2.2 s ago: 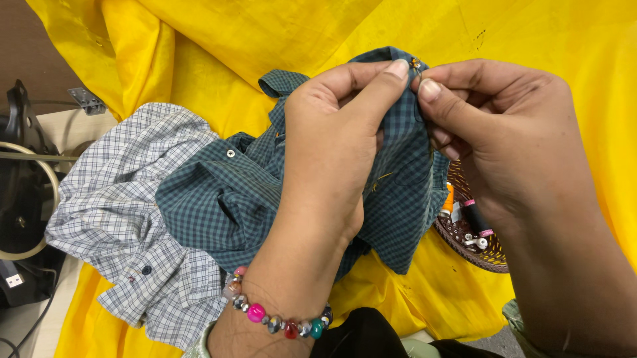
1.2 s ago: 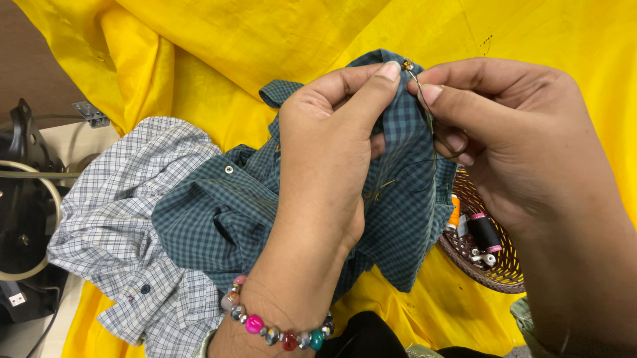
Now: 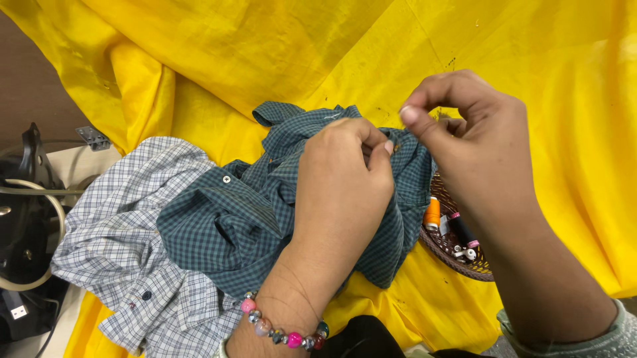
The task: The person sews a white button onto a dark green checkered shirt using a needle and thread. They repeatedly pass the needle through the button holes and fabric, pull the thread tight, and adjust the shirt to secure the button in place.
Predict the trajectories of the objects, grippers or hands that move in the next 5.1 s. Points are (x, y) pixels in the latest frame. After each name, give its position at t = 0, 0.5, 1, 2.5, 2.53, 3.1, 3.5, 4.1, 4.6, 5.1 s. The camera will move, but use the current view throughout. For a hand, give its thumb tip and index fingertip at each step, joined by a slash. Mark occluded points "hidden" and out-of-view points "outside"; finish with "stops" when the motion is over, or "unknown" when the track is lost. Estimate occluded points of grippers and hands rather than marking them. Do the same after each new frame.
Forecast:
dark green checkered shirt: (291, 204) (310, 204) (329, 210) (263, 214) (263, 214) (265, 213) (285, 209) (286, 207) stops
sewing needle with thread: (402, 113) outside (426, 109) (409, 112) (409, 112) (385, 86) (415, 92) (415, 104) (402, 133) (395, 133)
left hand: (385, 147)/(377, 156) (280, 151)/(277, 159) (328, 119)/(337, 123) (384, 97)/(394, 106) (386, 98)/(395, 107) (377, 97)/(382, 104) (404, 111)/(406, 123) (397, 118)/(395, 128) (387, 138)/(383, 148) (387, 144)/(382, 153)
right hand: (407, 105)/(411, 101) (605, 48)/(606, 72) (441, 109)/(438, 100) (417, 115)/(433, 115) (417, 114)/(433, 114) (417, 118)/(404, 126) (418, 122)/(407, 134) (403, 142)/(393, 149) (412, 141)/(411, 133) (405, 142)/(406, 136)

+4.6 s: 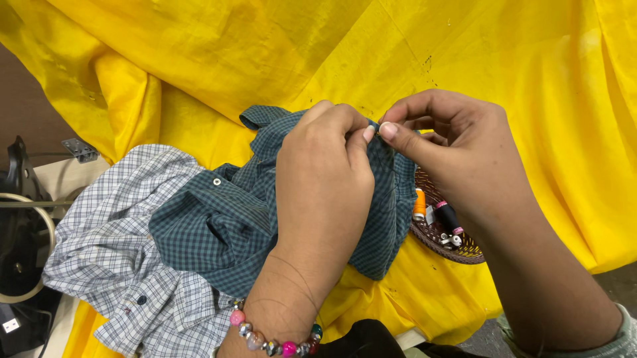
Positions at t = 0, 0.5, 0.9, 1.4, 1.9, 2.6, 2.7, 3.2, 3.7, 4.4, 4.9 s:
dark green checkered shirt: (274, 199) (271, 199) (274, 199) (278, 199) (314, 212) (310, 209) (271, 210) (245, 209) (252, 207) (277, 207) (307, 196)
sewing needle with thread: (378, 124) (373, 125) (402, 114) (377, 126) (554, 9) (347, 113) (350, 110) (353, 111) (364, 93) (468, 50) (573, 87)
left hand: (363, 129)/(360, 139) (364, 135)/(360, 144) (375, 142)/(374, 150) (369, 138)/(366, 144) (318, 155)/(316, 158) (306, 115)/(316, 119) (314, 108)/(325, 112) (323, 95)/(337, 97) (352, 95)/(359, 98) (340, 162)/(338, 167) (295, 168)/(292, 176)
right hand: (388, 132)/(387, 124) (382, 133)/(383, 128) (404, 121)/(407, 119) (379, 131)/(381, 130) (536, 44)/(550, 53) (365, 124)/(359, 127) (360, 122)/(354, 127) (367, 120)/(359, 118) (375, 112)/(369, 113) (456, 62)/(456, 68) (571, 98)/(561, 117)

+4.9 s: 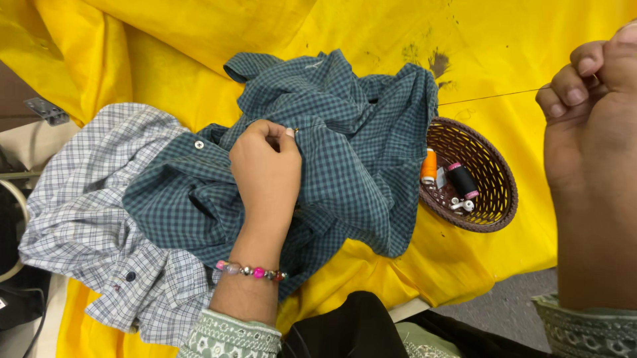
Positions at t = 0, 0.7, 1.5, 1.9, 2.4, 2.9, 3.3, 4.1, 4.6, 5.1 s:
dark green checkered shirt: (304, 164) (297, 158) (291, 174) (281, 182) (280, 188) (280, 186) (277, 189) (267, 188) (264, 190) (262, 193)
small gray cutter blade: (441, 177) (441, 177) (447, 179) (454, 151) (415, 107) (429, 102) (434, 75) (432, 71) (457, 39) (438, 64)
black thread spool: (463, 180) (457, 181) (470, 190) (481, 197) stops
left hand: (288, 133)/(286, 142) (355, 142)/(351, 144) (354, 135)/(350, 138) (355, 122)/(351, 125) (381, 123)/(375, 130) (397, 133)/(389, 141) (383, 96)/(376, 103) (398, 69)/(390, 81) (401, 66)/(393, 80) (399, 62)/(391, 75)
right hand: (625, 39)/(609, 64) (458, 183)/(459, 177) (449, 187)/(451, 171) (455, 142)/(465, 133) (428, 88)/(420, 92) (441, 87)/(435, 93) (449, 61)/(446, 73) (445, 55)/(438, 63) (465, 30)/(463, 44) (457, 49)/(454, 61)

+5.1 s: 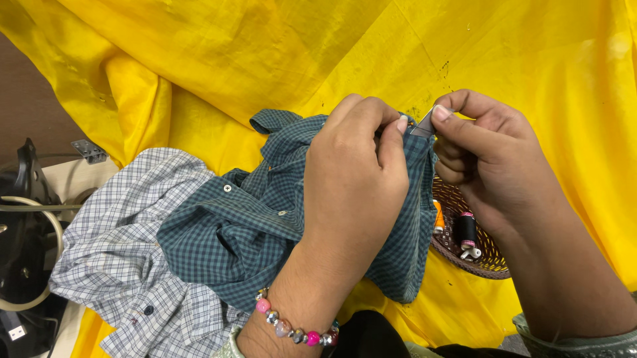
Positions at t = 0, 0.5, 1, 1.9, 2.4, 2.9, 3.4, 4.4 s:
dark green checkered shirt: (297, 209) (296, 209) (305, 204) (326, 206) (294, 206) (297, 212) stops
small gray cutter blade: (424, 125) (438, 115) (468, 149) (441, 217) stops
left hand: (397, 121)/(392, 130) (422, 136)/(415, 146) (347, 129)/(347, 134) (342, 144)/(294, 103) (351, 167)/(310, 122) (434, 148)/(423, 144) (429, 149)/(428, 148) (432, 195)/(418, 130)
right hand: (443, 112)/(441, 120) (454, 104)/(458, 127) (483, 146)/(477, 156) (451, 151)/(438, 148) (446, 125)/(433, 111) (435, 127)/(421, 109) (422, 162)/(437, 97) (443, 202)/(459, 133)

